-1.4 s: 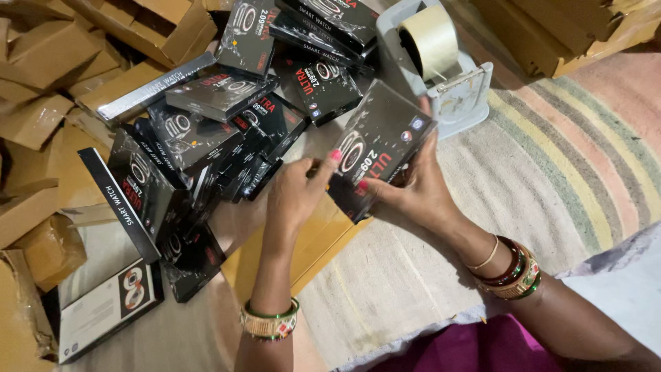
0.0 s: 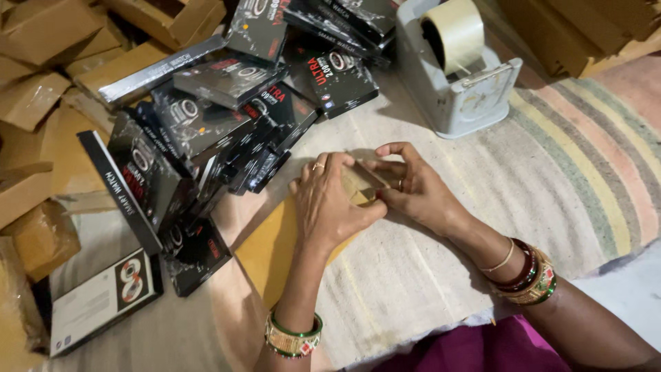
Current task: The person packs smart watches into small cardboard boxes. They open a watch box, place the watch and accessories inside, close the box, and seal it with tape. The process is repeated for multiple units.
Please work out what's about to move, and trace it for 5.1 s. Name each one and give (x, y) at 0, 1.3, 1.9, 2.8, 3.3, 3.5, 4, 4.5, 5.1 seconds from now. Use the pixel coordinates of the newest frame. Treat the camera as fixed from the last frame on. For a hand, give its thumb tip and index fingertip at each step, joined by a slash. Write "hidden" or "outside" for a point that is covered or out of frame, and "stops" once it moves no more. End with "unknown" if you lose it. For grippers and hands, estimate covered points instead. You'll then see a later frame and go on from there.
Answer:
small yellow-brown cardboard box: (299, 229) (301, 229) (301, 224) (292, 222) (292, 229) (294, 237) (296, 239) (292, 241) (334, 215)
strip of clear tape: hidden hidden hidden (493, 85) (334, 172) (271, 187) (274, 194) (257, 198) (337, 163)
left hand: (378, 204)/(349, 162) (368, 229)/(341, 173) (371, 222)/(342, 164) (339, 185)/(270, 147) (312, 209)/(249, 166) (308, 207)/(258, 168) (318, 215)/(259, 177) (306, 218)/(242, 183) (337, 199)/(293, 163)
right hand: (380, 192)/(378, 152) (376, 188)/(364, 168) (486, 47)/(487, 46) (513, 82)/(514, 90) (349, 168)/(348, 154) (284, 181)/(290, 169) (294, 182)/(307, 77) (273, 204)/(254, 180) (349, 155)/(348, 144)

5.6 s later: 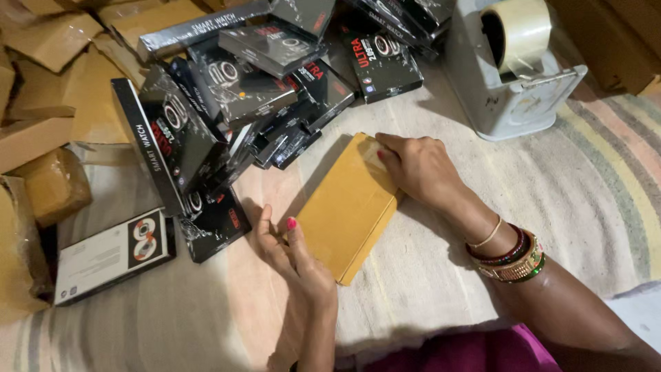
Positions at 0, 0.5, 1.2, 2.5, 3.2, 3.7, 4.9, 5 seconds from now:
small yellow-brown cardboard box: (346, 209) (324, 186) (351, 191) hidden hidden hidden hidden hidden
strip of clear tape: (372, 153) (370, 125) hidden hidden hidden hidden hidden hidden
black smart watch box lid: (382, 62) (382, 62) (382, 62) (382, 62) (374, 99) (388, 113) (379, 112) (380, 112)
left hand: (290, 224)/(273, 208) (290, 258)/(269, 235) (308, 215)/(286, 193) (330, 225)/(305, 204) (353, 178)/(337, 160) (353, 113)/(352, 97) (361, 121)/(362, 85) (362, 121)/(363, 86)
right hand: (383, 151)/(380, 137) (386, 137)/(379, 108) (386, 155)/(384, 125) (462, 13)/(472, 1) (402, 140)/(417, 79) (384, 147)/(390, 72) (388, 145)/(375, 84) (388, 145)/(374, 84)

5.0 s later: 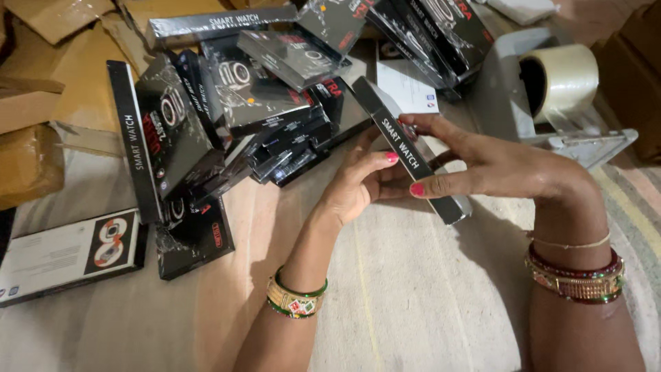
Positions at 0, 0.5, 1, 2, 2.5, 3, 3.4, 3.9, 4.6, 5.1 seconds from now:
black smart watch box lid: (411, 151) (404, 156) (401, 158) (431, 161) (421, 150) (402, 127) (403, 142) (441, 112) (465, 77) (526, 76)
white watch box tray: hidden (400, 179) (389, 168) (404, 171) (386, 163) (363, 155) (368, 148) (349, 155) (380, 150) (371, 101)
black ribbed watch strap: hidden hidden hidden hidden hidden hidden hidden (356, 178) (379, 186) (399, 170)
white charging cable: hidden hidden hidden hidden hidden hidden hidden (339, 143) (351, 155) (375, 187)
smart watch body: hidden hidden hidden hidden hidden hidden hidden hidden (372, 101) (417, 120)
white paper leaflet: hidden hidden hidden hidden hidden hidden hidden (380, 166) (391, 136) (434, 152)
left hand: (387, 156)/(391, 117) (380, 165)/(385, 116) (376, 157)/(379, 112) (390, 171)/(372, 99) (400, 161)/(414, 144) (306, 154)/(346, 96) (342, 153)/(365, 96) (325, 151)/(320, 112) (349, 161)/(335, 104) (335, 150)/(365, 139)
right hand: (417, 190)/(406, 118) (419, 203)/(408, 109) (416, 211)/(408, 108) (398, 118)/(399, 49) (412, 98)/(421, 58) (395, 185)/(434, 51) (413, 211)/(391, 105) (444, 112)/(448, 55) (517, 70)/(543, 75) (536, 68)/(533, 71)

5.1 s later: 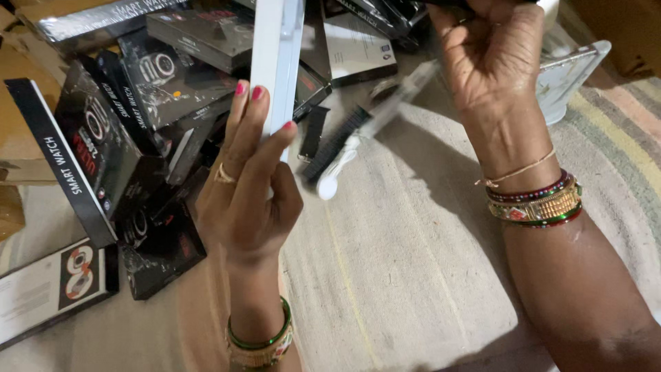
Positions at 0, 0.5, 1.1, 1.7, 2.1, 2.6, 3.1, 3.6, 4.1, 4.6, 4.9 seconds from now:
black smart watch box lid: (465, 5) (351, 45) (284, 160) (26, 190) (189, 153) (137, 139) (134, 136) (142, 135) (131, 137) (131, 138) (139, 138)
white watch box tray: (277, 72) (277, 143) (271, 195) (266, 246) stops
black ribbed watch strap: (336, 145) (336, 145) (331, 144) (326, 144) (338, 111) (262, 210) (280, 229) stops
black watch strap with buckle: (313, 132) (313, 132) (313, 132) (313, 132) (313, 132) (313, 132) (313, 132) (312, 121) (255, 227) stops
white charging cable: (339, 167) (339, 167) (339, 167) (339, 167) (339, 167) (339, 167) (339, 167) (339, 167) (327, 162) (314, 156) (274, 229)
smart watch body: (361, 81) (416, 93) stops
left hand: (261, 137)/(286, 117) (284, 158)/(205, 94) (207, 160)/(102, 149) (134, 183)/(98, 189) (192, 207)/(186, 207) (173, 197)/(193, 207) (174, 200)/(193, 203) (178, 198)/(178, 190) (174, 197)/(187, 194) (173, 198)/(176, 189) (177, 199)/(180, 189)
right hand: outside outside (342, 94)/(351, 57) (347, 129)/(336, 117) (358, 106)/(353, 92) (320, 194)/(312, 181) (334, 132)/(314, 127) (308, 133)/(307, 116) (290, 162)/(295, 158) (340, 150)/(339, 139) (308, 217)/(298, 209)

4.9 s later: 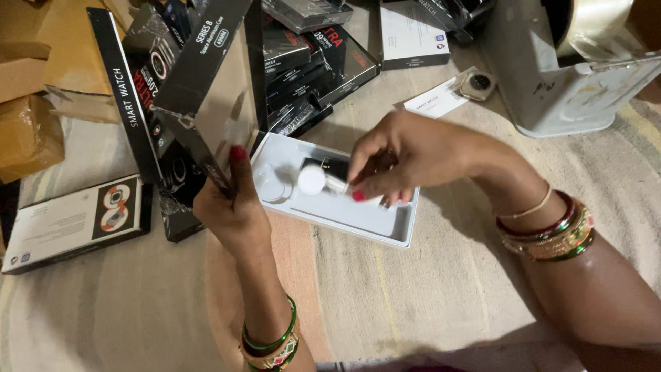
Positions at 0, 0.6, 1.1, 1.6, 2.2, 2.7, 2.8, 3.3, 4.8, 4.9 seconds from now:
black smart watch box lid: (212, 88) (213, 91) (213, 87) (215, 89) (229, 86) (259, 94) (266, 94) (270, 95) (257, 93) (262, 93)
white charging cable: (336, 186) (341, 220) stops
smart watch body: (477, 85) (420, 108) (352, 135) (404, 79) (364, 128) (293, 161) (276, 174) (285, 190) stops
white paper leaflet: (434, 101) (434, 101) (434, 101) (434, 101) (434, 101) (434, 101) (434, 101) (434, 101) (419, 59) (393, 69)
left hand: (236, 151)/(237, 145) (234, 149)/(236, 145) (237, 149)/(236, 141) (237, 148)/(239, 144) (246, 148)/(247, 146) (258, 153)/(261, 170) (260, 152)/(266, 174) (266, 152)/(272, 192) (258, 150)/(267, 174) (259, 150)/(267, 172)
right hand: (362, 185)/(349, 178) (459, 116)/(448, 86) (383, 105)/(337, 94) (457, 5)/(371, 70) (354, 91)/(353, 136) (307, 169)/(304, 155) (298, 182)/(296, 176) (310, 191)/(287, 170) (422, 71)/(428, 56) (396, 78)/(402, 65)

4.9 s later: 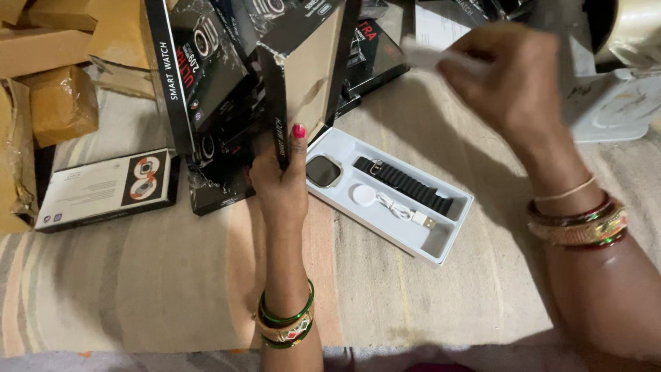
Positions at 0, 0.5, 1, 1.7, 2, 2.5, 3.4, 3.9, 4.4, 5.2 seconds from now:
black smart watch box lid: (308, 72) (300, 68) (388, 158) (390, 188) (396, 191) (387, 184) (459, 130) (448, 140) (452, 129) (546, 77)
white watch box tray: (387, 194) (387, 194) (387, 194) (387, 194) (436, 261) hidden hidden hidden hidden hidden
white paper leaflet: (446, 59) (364, 185) hidden hidden hidden hidden hidden hidden hidden hidden
small yellow-brown cardboard box: (120, 41) (120, 41) (120, 41) (120, 41) (120, 41) (120, 41) (127, 27) (97, 21) (242, 179) (405, 200)
left hand: (300, 128)/(302, 153) (298, 126)/(298, 140) (352, 181)/(333, 122) (360, 184)/(335, 128) (357, 173)/(336, 131) (378, 194)/(342, 127) (118, 86)/(89, 95) (63, 59)/(77, 54) (352, 200)/(369, 162) (382, 246)/(392, 145)
right hand: (444, 69)/(452, 57) (377, 203)/(377, 181) (488, 21)/(428, 86) (440, 217)/(429, 162) (460, 244)/(439, 169) (448, 237)/(437, 176) (512, 96)/(507, 79) (502, 106)/(497, 108) (510, 106)/(516, 88) (622, 64)/outside

